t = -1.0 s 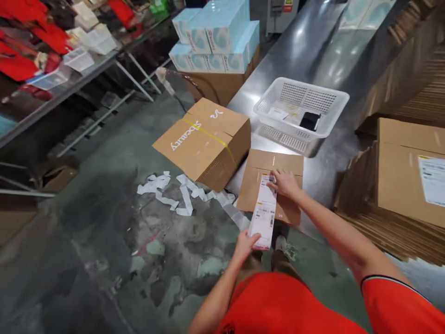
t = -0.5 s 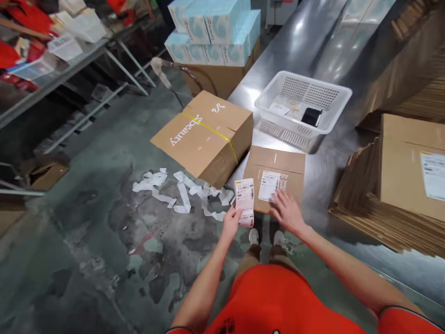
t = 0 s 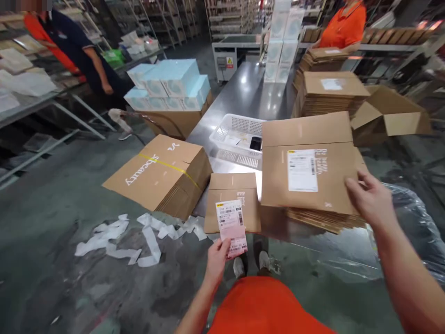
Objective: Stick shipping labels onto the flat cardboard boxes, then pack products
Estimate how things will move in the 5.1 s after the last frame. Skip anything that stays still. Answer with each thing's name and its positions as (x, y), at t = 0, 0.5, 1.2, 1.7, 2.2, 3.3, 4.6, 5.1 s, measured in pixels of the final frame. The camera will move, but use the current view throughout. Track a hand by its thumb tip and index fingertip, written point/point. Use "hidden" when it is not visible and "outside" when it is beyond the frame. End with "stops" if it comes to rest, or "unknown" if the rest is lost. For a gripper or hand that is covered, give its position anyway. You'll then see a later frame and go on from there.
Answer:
strip of shipping labels: (232, 227) (257, 239) (230, 248) (210, 220) (235, 230) (232, 240) (242, 233) (242, 243)
flat cardboard box: (276, 182) (319, 166) (319, 166) (319, 166) hidden hidden hidden hidden
flat cardboard box: (233, 198) (233, 198) (233, 198) (233, 198) (298, 159) (303, 167) hidden hidden
flat cardboard box: hidden hidden hidden hidden (231, 197) (231, 197) (341, 153) (321, 166)
white shipping label: (267, 193) (333, 174) hidden hidden hidden hidden hidden hidden
white shipping label: hidden hidden (231, 202) (230, 202) (291, 171) hidden hidden hidden
white shipping label: hidden hidden hidden hidden hidden (238, 210) (338, 157) (335, 170)
left hand: (227, 238)/(230, 240) (255, 244)/(255, 241) (227, 259)/(226, 260) (205, 228)/(208, 227) (228, 243)/(231, 245) (231, 246)/(230, 247) (241, 245)/(246, 247) (245, 250)/(240, 234)

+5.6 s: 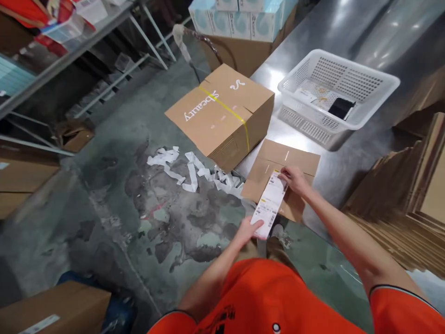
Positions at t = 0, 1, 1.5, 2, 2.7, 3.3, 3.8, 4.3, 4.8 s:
strip of shipping labels: (265, 217) hidden hidden (292, 255) (267, 224) (247, 230) (257, 203) (295, 235) (280, 232)
flat cardboard box: (282, 178) (296, 179) (430, 198) outside outside outside outside hidden hidden
flat cardboard box: hidden hidden (279, 185) (279, 185) (279, 185) (279, 185) (280, 183) (440, 191) (440, 191)
white shipping label: (275, 187) (286, 187) outside outside outside outside outside hidden hidden
white shipping label: hidden hidden hidden hidden hidden (274, 185) (278, 185) outside hidden
right hand: (278, 176)/(279, 177) (317, 218)/(327, 202) outside (297, 243)/(300, 253) (266, 216)/(269, 222) (273, 181)/(278, 169) (304, 199)/(307, 196) outside (284, 217)/(289, 227)

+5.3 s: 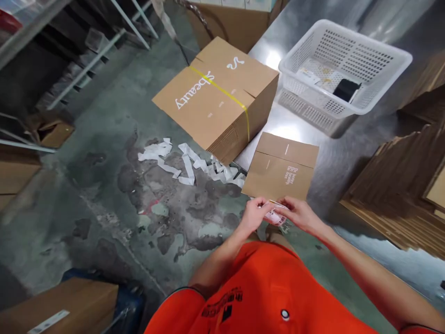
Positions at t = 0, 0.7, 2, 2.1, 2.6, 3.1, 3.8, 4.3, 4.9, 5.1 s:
strip of shipping labels: (275, 214) (267, 215) (300, 216) (306, 221) (283, 218) (264, 208) (257, 189) (303, 216) (285, 219) (275, 208)
flat cardboard box: hidden hidden (279, 171) (279, 171) (279, 171) (279, 171) (280, 169) outside outside outside
white shipping label: hidden (280, 182) outside outside outside hidden hidden hidden hidden hidden
white shipping label: hidden hidden hidden hidden hidden (273, 175) (276, 175) outside hidden hidden
left hand: (273, 205)/(269, 210) (266, 224)/(263, 219) (295, 232)/(291, 230) (302, 238)/(297, 238) (285, 209)/(281, 200) (263, 218)/(259, 217) (251, 195)/(254, 195) (302, 224)/(296, 222) (286, 206)/(282, 207) (274, 198)/(271, 206)
right hand: (275, 207)/(278, 210) (283, 169)/(286, 170) unknown

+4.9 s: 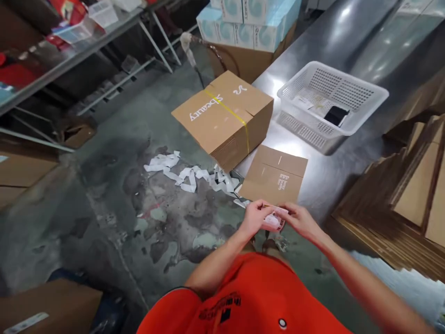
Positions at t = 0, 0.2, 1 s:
strip of shipping labels: (273, 221) (267, 213) (248, 190)
left hand: (275, 208)/(272, 210) (267, 204)/(264, 211) (247, 195)/(248, 193)
right hand: (278, 211)/(277, 216) (270, 198)/(273, 204) (285, 184)/(293, 178)

